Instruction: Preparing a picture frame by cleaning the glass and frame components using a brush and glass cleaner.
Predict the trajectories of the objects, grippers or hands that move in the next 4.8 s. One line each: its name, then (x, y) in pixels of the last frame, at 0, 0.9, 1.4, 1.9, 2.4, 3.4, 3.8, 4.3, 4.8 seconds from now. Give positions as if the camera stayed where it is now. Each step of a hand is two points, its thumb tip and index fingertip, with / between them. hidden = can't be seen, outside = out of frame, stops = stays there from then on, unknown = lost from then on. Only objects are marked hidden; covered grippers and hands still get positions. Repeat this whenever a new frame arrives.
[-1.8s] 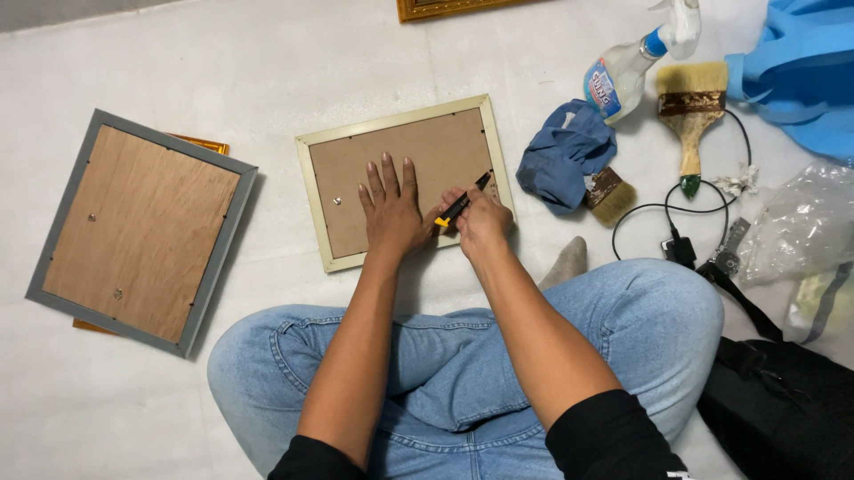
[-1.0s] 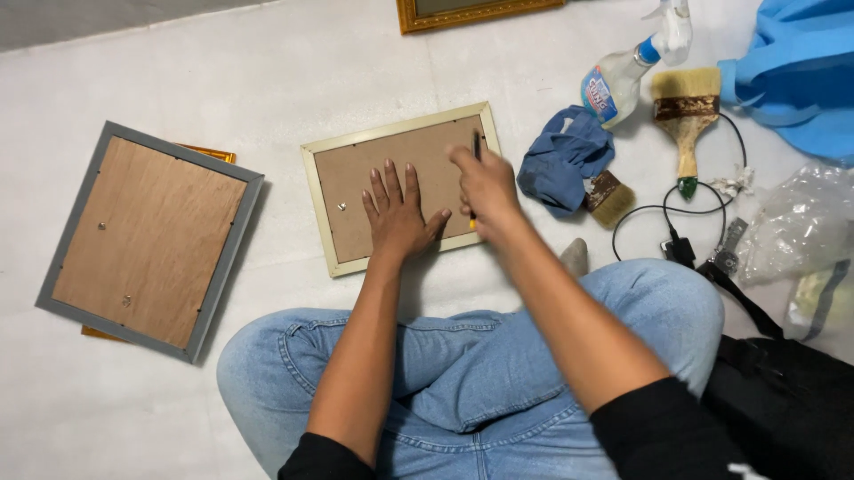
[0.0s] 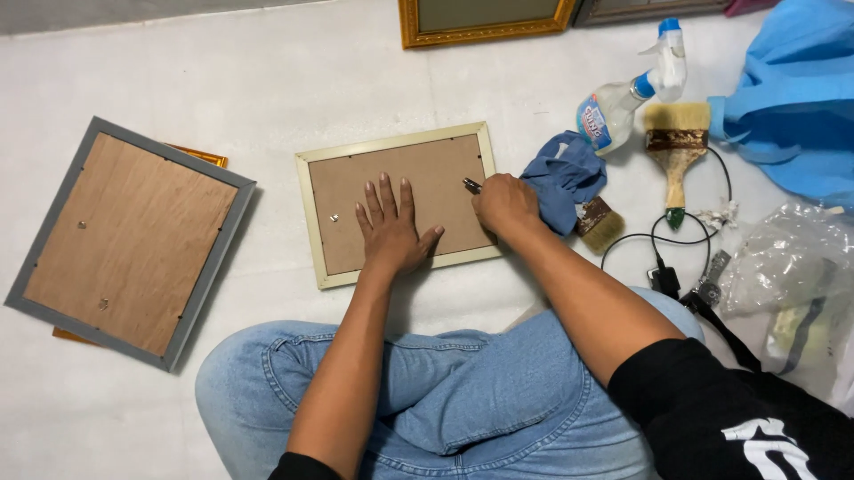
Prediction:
black and yellow utility knife: (486, 197) (466, 193) (457, 193) (451, 187) (464, 189) (480, 157) (478, 153) (487, 149) (490, 147)
left hand: (441, 228)/(405, 182) (439, 222)/(395, 180) (439, 223)/(397, 178) (441, 221)/(421, 178) (442, 225)/(420, 180) (443, 222)/(420, 175) (446, 221)/(421, 174) (445, 215)/(404, 166) (374, 202)/(346, 183)
right hand: (484, 198)/(497, 202) (469, 179)/(461, 181) (464, 182)/(459, 186) (460, 176)/(453, 177) (470, 173)/(462, 170) (481, 153)/(488, 144) (485, 151)/(485, 144) (483, 158)/(495, 144) (485, 163)/(495, 154)

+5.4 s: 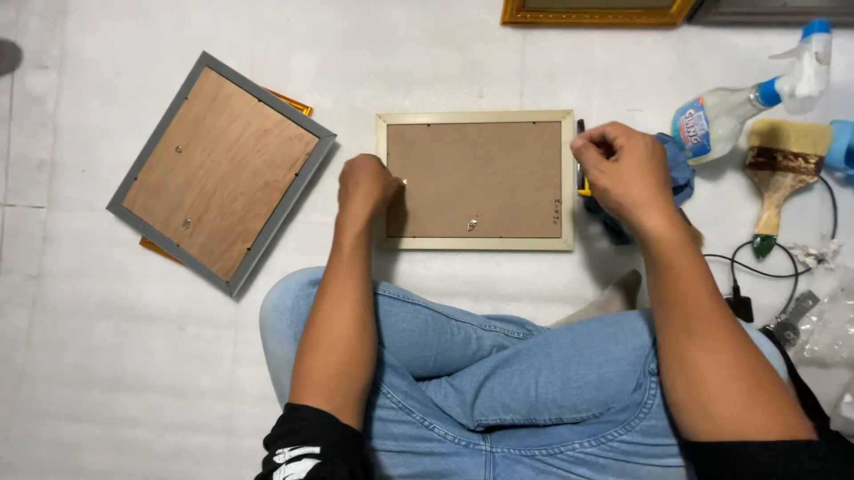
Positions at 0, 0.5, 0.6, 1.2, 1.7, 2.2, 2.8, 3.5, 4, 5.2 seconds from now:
brown backing board: (474, 180) (474, 180) (474, 180) (474, 180) (474, 180) (474, 180) (467, 181) (465, 179) (463, 175) (437, 154)
left hand: (397, 186)/(387, 182) (407, 189)/(399, 181) (410, 189)/(399, 177) (406, 183)/(390, 186) (408, 186)/(394, 190) (401, 184)/(392, 185) (406, 176)/(373, 162) (385, 149)/(379, 157) (382, 140)/(384, 154) (354, 118)/(362, 130)
right hand: (580, 150)/(581, 150) (545, 180)/(551, 167) (540, 180)/(546, 167) (532, 187)/(546, 185) (535, 196)/(549, 192) (535, 194)/(549, 197) (529, 194)/(549, 193) (534, 192)/(546, 184) (543, 189)/(543, 176) (515, 209)/(540, 146)

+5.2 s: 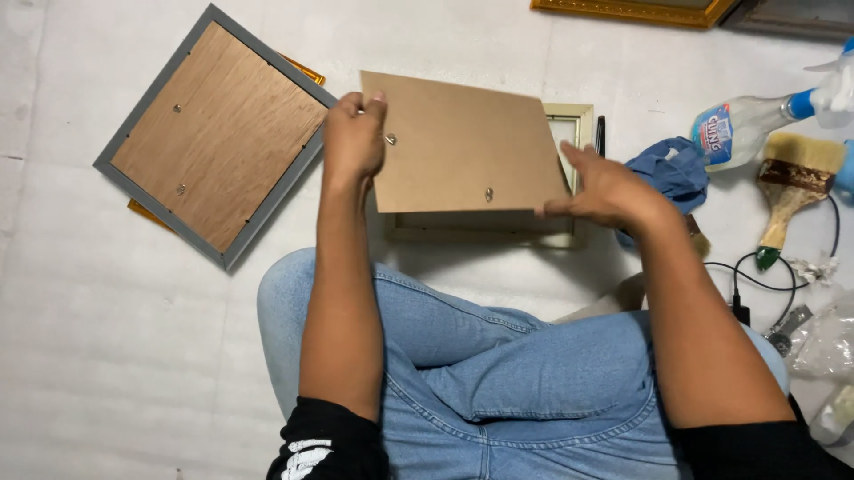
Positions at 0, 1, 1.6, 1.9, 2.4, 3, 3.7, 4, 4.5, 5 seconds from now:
brown backing board: (463, 147) (511, 92) (406, 8) (396, 43) (405, 36) stops
red-handled paintbrush: (694, 232) (694, 232) (694, 232) (694, 232) (694, 232) (694, 232) (689, 251) (742, 276) (840, 287) (421, 220)
dark blue cloth: (666, 177) (666, 177) (666, 177) (666, 177) (666, 177) (666, 177) (669, 195) (686, 219) (715, 233) (715, 233)
left hand: (382, 101)/(387, 115) (384, 83)/(399, 97) (314, 80)/(313, 64) (319, 87)/(316, 76) (364, 74)/(320, 48) (439, 148)/(419, 113) (412, 132)/(382, 114) (407, 127)/(379, 111) (393, 129)/(365, 121) (398, 169)/(378, 167)
right hand: (541, 210)/(568, 148) (609, 115)/(599, 107) (593, 107)/(601, 106) (598, 102)/(602, 101) (703, 137)/(723, 153) (722, 186)/(750, 204) (676, 222)/(726, 185) (715, 257)/(748, 243) (780, 272)/(846, 283) (429, 229)/(425, 206)

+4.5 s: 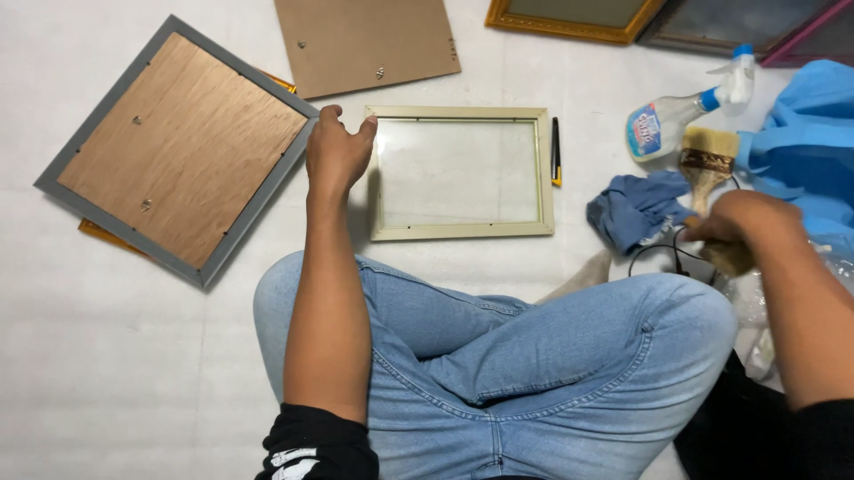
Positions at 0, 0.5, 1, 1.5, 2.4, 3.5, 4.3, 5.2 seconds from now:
red-handled paintbrush: (725, 243) (411, 203) (487, 209) (500, 174) (565, 187) (555, 179) (418, 172) (385, 89)
left hand: (370, 121)/(336, 114) (369, 162)/(346, 162) (369, 157)/(343, 155) (384, 183)/(363, 180) (371, 162)/(355, 155) (369, 173)/(350, 148) (359, 143)/(342, 135) (350, 152)/(347, 152)
right hand: (682, 238)/(725, 241) (413, 213)/(407, 193) (496, 217)/(492, 212) (503, 177)/(500, 168) (565, 188)/(578, 181) (562, 162)/(566, 180) (425, 169)/(418, 162) (392, 83)/(390, 85)

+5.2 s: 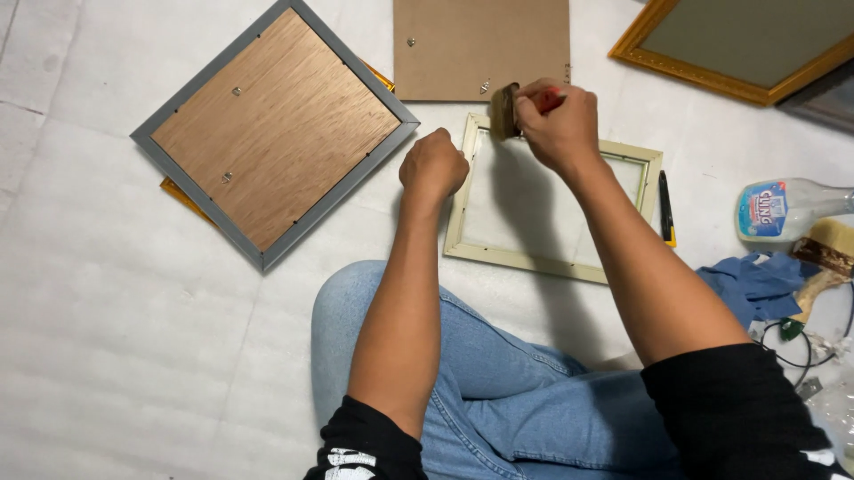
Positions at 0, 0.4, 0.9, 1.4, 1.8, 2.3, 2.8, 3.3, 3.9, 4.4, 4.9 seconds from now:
red-handled paintbrush: (520, 108) (499, 124) (659, 148) (673, 159) (526, 131) (693, 169) (721, 153) (651, 200) (584, 243) (684, 248) (556, 218)
left hand: (453, 158)/(447, 155) (450, 179)/(465, 135) (479, 179)/(472, 145) (482, 180)/(472, 147) (491, 187)/(476, 155) (494, 186)/(476, 152) (495, 189)/(476, 151) (467, 176)/(472, 146) (469, 185)/(452, 157) (480, 191)/(452, 167) (461, 190)/(449, 177)
right hand: (525, 101)/(522, 102) (505, 128)/(497, 118) (672, 167)/(660, 153) (680, 162)/(674, 159) (530, 132)/(525, 119) (715, 163)/(700, 157) (743, 146)/(734, 158) (660, 196)/(655, 199) (590, 249)/(581, 241) (690, 254)/(687, 245) (562, 217)/(559, 205)

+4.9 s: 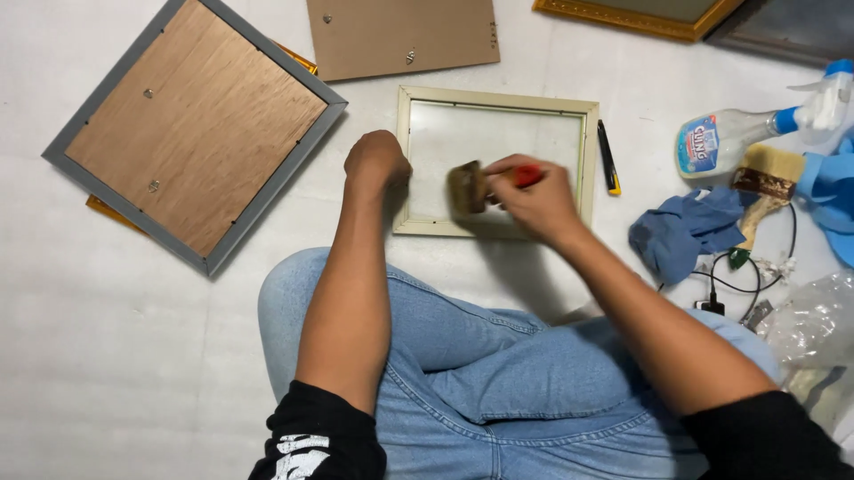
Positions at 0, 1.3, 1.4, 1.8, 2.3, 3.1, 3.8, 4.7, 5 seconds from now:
red-handled paintbrush: (488, 184) (606, 166) (603, 147) (623, 116) (465, 184) (444, 134) (515, 124) (597, 169) (599, 202)
right hand: (494, 182)/(489, 170) (611, 156)/(615, 165) (606, 140)/(607, 143) (622, 112)/(619, 104) (467, 180)/(464, 175) (447, 123)/(445, 132) (520, 117)/(517, 113) (593, 168)/(591, 164) (602, 200)/(599, 198)

